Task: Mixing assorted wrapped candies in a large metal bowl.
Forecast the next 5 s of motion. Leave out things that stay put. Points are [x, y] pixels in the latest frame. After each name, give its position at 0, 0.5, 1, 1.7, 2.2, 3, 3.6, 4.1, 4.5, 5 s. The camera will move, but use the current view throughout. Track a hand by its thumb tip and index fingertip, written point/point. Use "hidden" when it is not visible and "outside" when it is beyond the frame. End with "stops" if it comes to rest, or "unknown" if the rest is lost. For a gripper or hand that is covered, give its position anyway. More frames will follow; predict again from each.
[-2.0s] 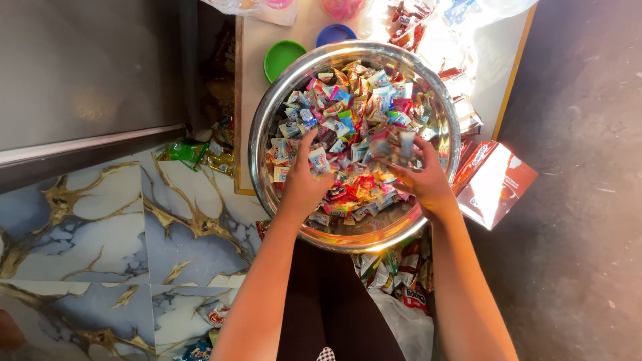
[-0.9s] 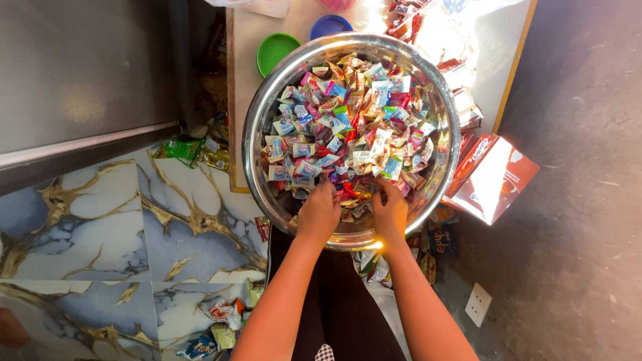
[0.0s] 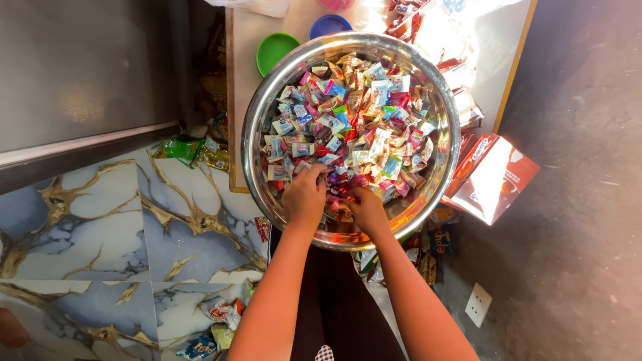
handful of pink wrapped candies: hidden [358, 204] [349, 186] hidden hidden hidden hidden hidden hidden hidden
left hand: [324, 180]/[323, 168] [326, 175]/[322, 170] [342, 184]/[343, 180] [320, 218]/[323, 213] [315, 205]/[318, 206] [318, 207]/[323, 195] [285, 167]/[288, 135] [338, 206]/[347, 171] [307, 183]/[314, 175] [289, 173]/[289, 170]
right hand: [344, 201]/[348, 193] [358, 194]/[350, 193] [358, 182]/[357, 183] [368, 199]/[361, 188] [354, 214]/[352, 205] [355, 203]/[353, 189] [365, 185]/[357, 182] [380, 172]/[374, 164] [356, 160]/[344, 150] [305, 160]/[310, 154]

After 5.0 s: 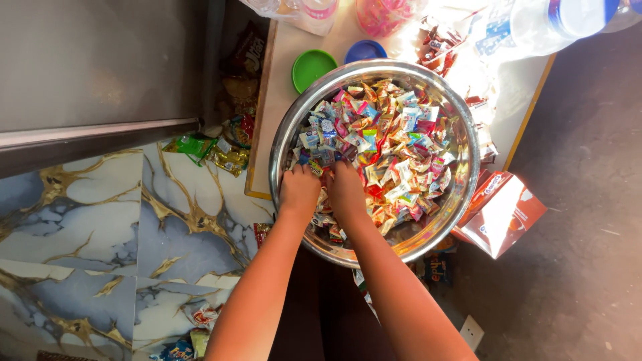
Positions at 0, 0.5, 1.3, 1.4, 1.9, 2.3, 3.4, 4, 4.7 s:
pile of assorted wrapped candies: [371, 156] [371, 157] [381, 156] [384, 153] [385, 160] stops
handful of pink wrapped candies: hidden hidden [361, 193] [367, 191] [400, 154] [432, 28] outside hidden hidden
left hand: [307, 186]/[307, 182] [306, 188]/[303, 178] [336, 201]/[329, 186] [341, 208]/[343, 184] [376, 150]/[383, 120] [428, 22]/outside outside [363, 109]/[367, 88] [351, 108]/[358, 92]
right hand: [327, 175]/[332, 170] [328, 180]/[334, 173] [375, 203]/[374, 195] [383, 207]/[384, 189] [430, 147]/[431, 135] [463, 37]/[459, 19] outside [454, 133]/[454, 122] [443, 136]/[442, 117]

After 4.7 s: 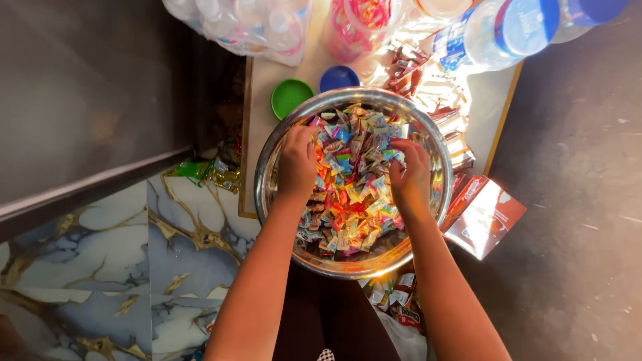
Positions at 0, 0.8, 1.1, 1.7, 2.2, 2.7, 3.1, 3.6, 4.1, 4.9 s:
left hand: [310, 144]/[315, 129] [313, 139]/[313, 132] [312, 158]/[309, 154] [298, 182]/[289, 182] [302, 183]/[306, 177] [319, 192]/[332, 169] [315, 187]/[316, 172] [320, 162]/[322, 153] [320, 163]/[324, 154] [323, 155]/[329, 149]
right hand: [396, 162]/[393, 146] [342, 141]/[337, 131] [342, 157]/[341, 146] [349, 166]/[341, 146] [346, 170]/[347, 154] [364, 179]/[368, 162] [391, 172]/[399, 172] [352, 167]/[353, 150] [356, 165]/[358, 159] [348, 167]/[357, 154]

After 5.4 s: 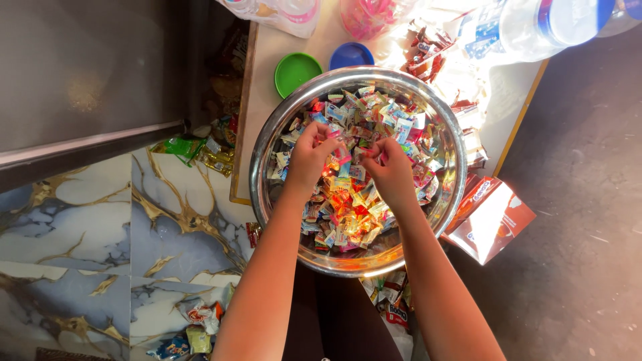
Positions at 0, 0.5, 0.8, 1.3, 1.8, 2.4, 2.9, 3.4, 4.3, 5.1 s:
handful of pink wrapped candies: [341, 152] [350, 144] [365, 93] outside outside hidden hidden hidden hidden hidden
left hand: [337, 141]/[332, 139] [353, 125]/[346, 105] [371, 104]/[374, 74] outside outside [346, 88]/[353, 80] [336, 162]/[340, 107] [335, 212]/[333, 177] [325, 189]/[329, 175] [364, 152]/[386, 100]
right hand: [364, 159]/[375, 157] [388, 133]/[385, 116] [406, 101]/[405, 77] outside outside [426, 96]/[419, 81] [366, 142]/[371, 99] [347, 206]/[352, 174] [372, 208]/[368, 180] [376, 161]/[406, 110]

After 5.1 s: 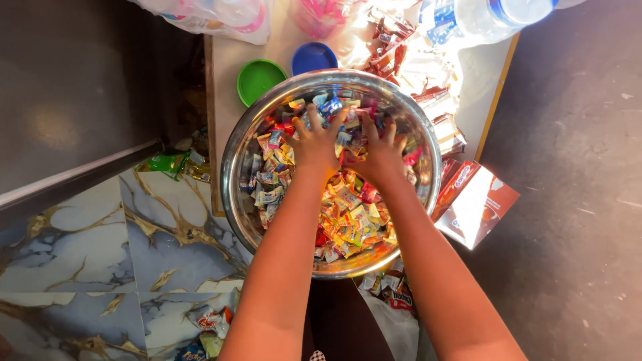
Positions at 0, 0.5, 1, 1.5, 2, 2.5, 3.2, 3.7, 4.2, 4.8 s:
pile of assorted wrapped candies: [336, 178] [332, 176] [329, 176] [333, 178] [335, 181] [329, 182] [332, 178] [334, 178] [332, 178] [347, 170]
left hand: [332, 159]/[344, 105] [326, 195]/[338, 170] [298, 228]/[310, 199] [301, 167]/[296, 142] [301, 126]/[298, 119] [335, 200]/[328, 167] [288, 216]/[292, 185] [325, 187]/[327, 161] [308, 202]/[316, 186] [316, 158]/[322, 130]
right hand: [344, 167]/[366, 112] [353, 192]/[354, 170] [343, 222]/[345, 195] [393, 171]/[401, 149] [362, 139]/[373, 124] [343, 210]/[350, 170] [366, 242]/[357, 213] [398, 191]/[397, 176] [393, 208]/[397, 202] [419, 128]/[426, 107]

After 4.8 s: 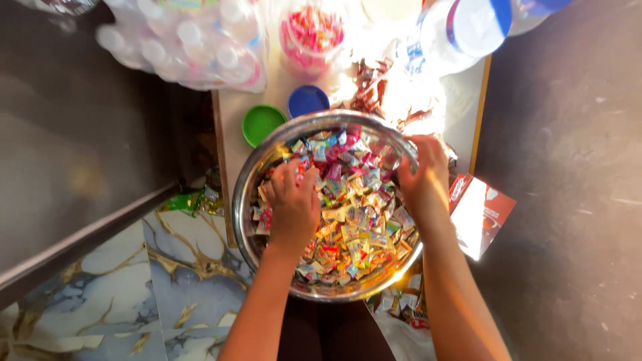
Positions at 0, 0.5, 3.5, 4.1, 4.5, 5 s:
clear plastic jar with red lid: [389, 12] outside [638, 157] [490, 94] [483, 131] [490, 155]
pile of assorted wrapped candies: [339, 206] [327, 189] hidden hidden hidden hidden
left hand: [314, 193]/[316, 169] [350, 131]/[349, 94] unknown
right hand: [404, 157]/[408, 139] [370, 21]/outside outside outside outside unknown

